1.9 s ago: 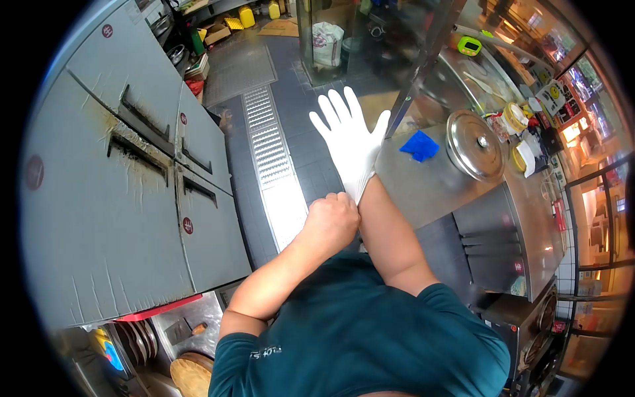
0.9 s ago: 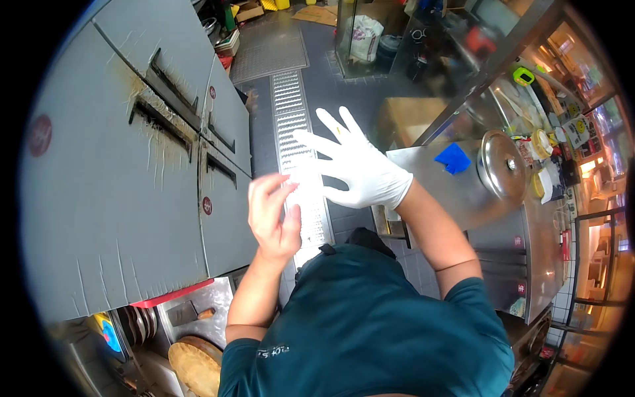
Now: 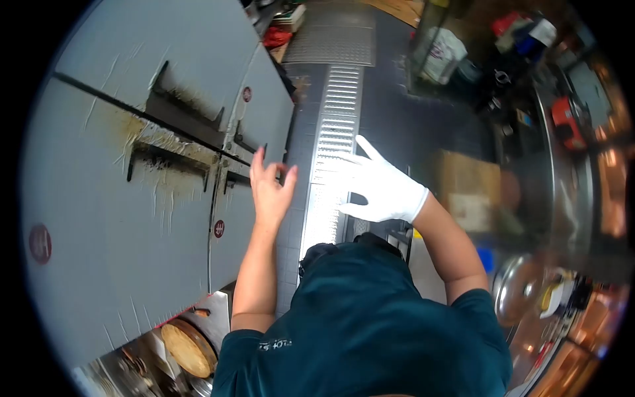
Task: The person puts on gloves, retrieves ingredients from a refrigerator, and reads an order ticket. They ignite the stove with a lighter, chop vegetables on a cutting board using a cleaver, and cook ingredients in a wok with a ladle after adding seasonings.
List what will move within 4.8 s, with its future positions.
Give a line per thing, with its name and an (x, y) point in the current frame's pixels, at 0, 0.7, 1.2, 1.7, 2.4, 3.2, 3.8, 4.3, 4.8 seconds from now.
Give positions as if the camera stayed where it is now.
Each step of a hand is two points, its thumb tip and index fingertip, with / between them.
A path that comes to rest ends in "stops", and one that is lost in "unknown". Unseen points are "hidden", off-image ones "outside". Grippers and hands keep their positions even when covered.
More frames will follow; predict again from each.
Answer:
grey refrigerator door: (164, 55) (164, 55) outside outside outside (157, 48) (170, 118) (142, 46) outside
steel bowl of shrimp: hidden hidden (175, 89) (175, 89) (182, 80) (281, 303) (429, 320) (442, 311) hidden
left hand: (294, 170)/(282, 170) (272, 228)/(280, 239) (214, 160)/(211, 160) (186, 95)/(179, 104) (189, 95)/(188, 94) (309, 302)/(308, 300) (435, 296)/(435, 298) (378, 292)/(376, 286) (229, 225)/(232, 223)
right hand: (351, 206)/(332, 182) (176, 87)/(178, 82) (253, 89)/(252, 82) (334, 69)/(328, 61) (354, 51)/(352, 49) (193, 99)/(195, 91) (163, 132)/(165, 125) (180, 106)/(173, 103) (283, 65)/(273, 68)

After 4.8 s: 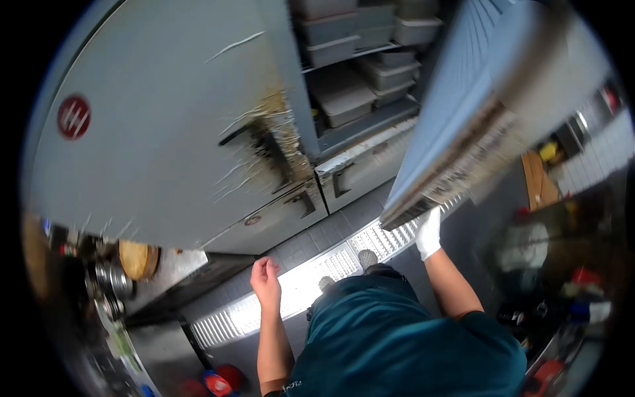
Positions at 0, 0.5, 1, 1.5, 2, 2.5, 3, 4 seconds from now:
grey refrigerator door: (481, 109) (519, 152) (514, 149) (515, 150) (520, 135) (519, 129) (485, 107) hidden
stack of two lidded plastic containers: (375, 25) (375, 25) (377, 12) (412, 22) (380, 28) (406, 45) (354, 172) (230, 355)
left hand: (269, 261)/(272, 261) (356, 107)/(358, 93) (383, 19)/(390, 2) (416, 41)/(420, 14) (370, 39)/(371, 50) (393, 66)/(397, 68) (330, 223)/(333, 201) (255, 362)/(253, 354)
right hand: (437, 200)/(426, 185) (486, 238)/(484, 228) (479, 239)/(473, 231) (476, 234)/(467, 227) (476, 232)/(469, 226) (474, 233)/(466, 228) (423, 230)/(408, 231) (198, 377)/(216, 378)

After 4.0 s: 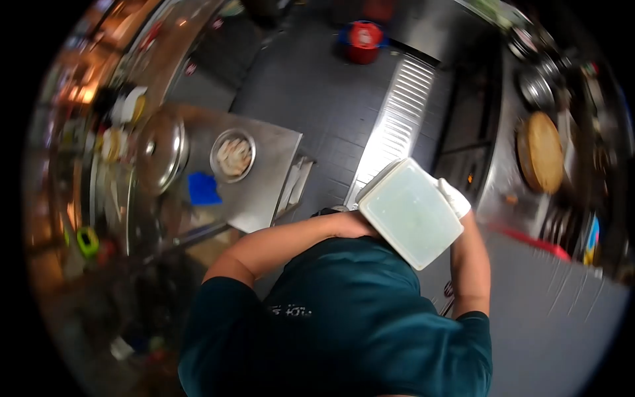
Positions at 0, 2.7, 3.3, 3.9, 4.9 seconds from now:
steel bowl of shrimp: (233, 156) outside outside outside outside
stack of two lidded plastic containers: (411, 212) hidden outside outside outside
left hand: (380, 236)/(386, 225) outside outside outside outside

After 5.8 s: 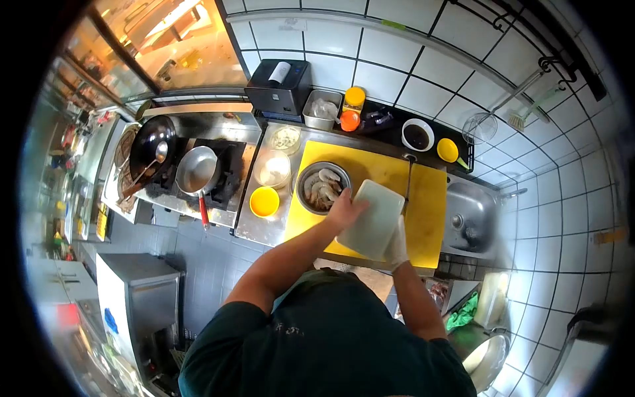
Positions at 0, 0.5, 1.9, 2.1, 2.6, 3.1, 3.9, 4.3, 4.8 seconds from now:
stack of two lidded plastic containers: (371, 219) (368, 217) (368, 217) (368, 217) (368, 217) (368, 216) (385, 204) (387, 212) (386, 214)
left hand: (368, 206)/(356, 195) (328, 152)/(314, 132) (282, 25)/(279, 26) (277, 21)/(272, 22) (340, 229)/(335, 216) (348, 233)/(346, 231) (365, 211)/(362, 204) (351, 197)/(342, 184) (305, 211)/(303, 205)
right hand: (400, 217)/(380, 212) (433, 259)/(436, 247) (396, 317)/(395, 312) (396, 316)/(395, 312) (394, 256)/(398, 245) (398, 218)/(412, 206) (421, 197)/(414, 192) (413, 225)/(410, 224) (407, 233)/(408, 228)

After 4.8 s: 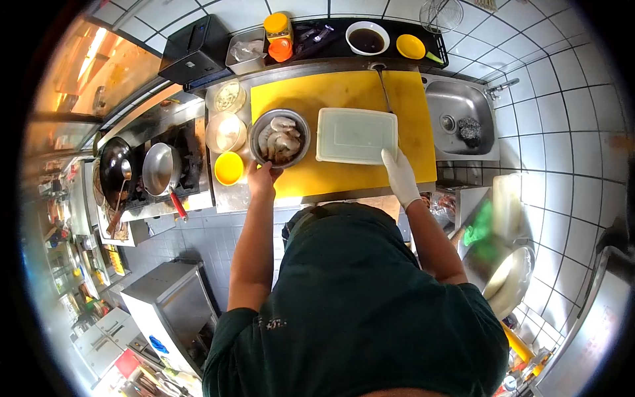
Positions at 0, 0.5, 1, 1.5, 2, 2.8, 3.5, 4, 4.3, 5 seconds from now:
steel bowl of shrimp: (280, 138) (277, 168) stops
pink long-nosed lighter: hidden hidden hidden hidden hidden (84, 139) (140, 247) (134, 227) stops
left hand: (270, 162)/(266, 156) (266, 188)/(243, 180) (282, 243)/(266, 237) (296, 300)/(288, 300) (210, 268)/(209, 268) (211, 287)/(208, 285) (154, 245)/(155, 244) (152, 219)/(151, 217) (156, 216)/(156, 217) (155, 214)/(159, 215)
right hand: (385, 152)/(386, 145) (387, 149)/(384, 144) (337, 58)/(343, 23) (116, 43)/(105, 12) unknown

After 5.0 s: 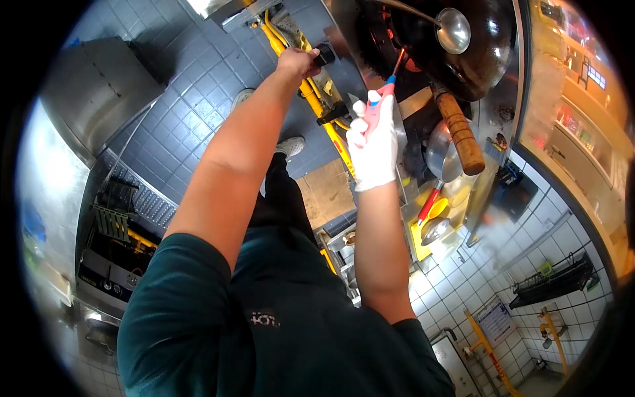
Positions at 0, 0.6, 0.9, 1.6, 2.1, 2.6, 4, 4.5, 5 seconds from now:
pink long-nosed lighter: (378, 104) (347, 163) (340, 134) (320, 181) (318, 181) (316, 180) (536, 286) (569, 268) (565, 271)
left hand: (317, 50)/(315, 57) (317, 49)/(309, 54) (317, 50)/(306, 53) (317, 51)/(310, 54) (317, 51)/(311, 55) (317, 51)/(309, 54) (230, 119)/(226, 106) (287, 191)/(282, 181) (371, 210)/(388, 198)
right hand: (393, 95)/(372, 95) (364, 168)/(351, 157) (369, 137)/(354, 127) (335, 183)/(328, 177) (333, 184)/(326, 177) (333, 182)/(326, 177) (526, 272)/(532, 278) (564, 263)/(567, 266) (523, 272)/(531, 280)

